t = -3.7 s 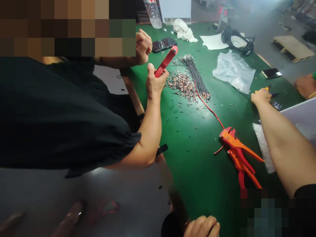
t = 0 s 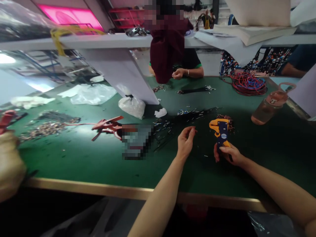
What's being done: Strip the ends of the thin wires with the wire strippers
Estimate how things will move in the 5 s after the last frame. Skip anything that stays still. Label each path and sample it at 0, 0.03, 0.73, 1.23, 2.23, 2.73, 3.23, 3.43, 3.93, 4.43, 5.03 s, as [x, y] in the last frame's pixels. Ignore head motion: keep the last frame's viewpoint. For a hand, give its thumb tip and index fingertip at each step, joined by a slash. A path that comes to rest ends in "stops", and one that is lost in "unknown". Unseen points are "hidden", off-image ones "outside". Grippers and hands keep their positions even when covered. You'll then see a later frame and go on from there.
yellow and blue wire stripper: [222, 133] [222, 132] [225, 129] [225, 128] [216, 138] [215, 139] [216, 139] [217, 138] [218, 136] [221, 134] [220, 132]
left hand: [194, 128]/[195, 128] [194, 128]/[195, 128] [204, 151]/[197, 153] [199, 146]/[200, 148] [196, 132]/[194, 129] [201, 134]/[197, 133] [201, 134]/[198, 133] [201, 134]/[199, 133] [201, 134]/[200, 134] [198, 133]/[198, 129] [198, 131]/[198, 129]
right hand: [218, 149]/[215, 151] [219, 148]/[215, 150] [220, 144]/[214, 142] [221, 145]/[212, 139] [222, 152]/[207, 157] [221, 155]/[208, 159] [218, 155]/[213, 162] [218, 155]/[213, 161] [216, 151]/[218, 158] [220, 152]/[210, 151] [221, 149]/[210, 148]

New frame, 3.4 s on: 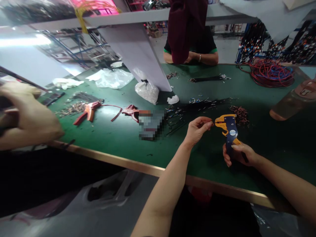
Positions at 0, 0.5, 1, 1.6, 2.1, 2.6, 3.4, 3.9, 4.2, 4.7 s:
yellow and blue wire stripper: [231, 129] [232, 127] [236, 126] [235, 123] [237, 123] [236, 123] [235, 124] [239, 123] [235, 123] [235, 124]
left hand: [214, 123]/[212, 122] [215, 123]/[213, 124] [212, 121]/[211, 118] [211, 120]/[211, 118] [216, 124]/[218, 121] [215, 123]/[218, 120] [218, 125]/[216, 125] [223, 128]/[221, 128] [223, 130]/[223, 133] [224, 132]/[225, 133]
right hand: [231, 147]/[225, 152] [229, 142]/[230, 150] [233, 144]/[222, 141] [234, 140]/[221, 138] [233, 139]/[224, 138] [235, 141]/[234, 135] [232, 138]/[228, 132] [235, 138]/[224, 131] [233, 139]/[224, 134] [230, 142]/[226, 139]

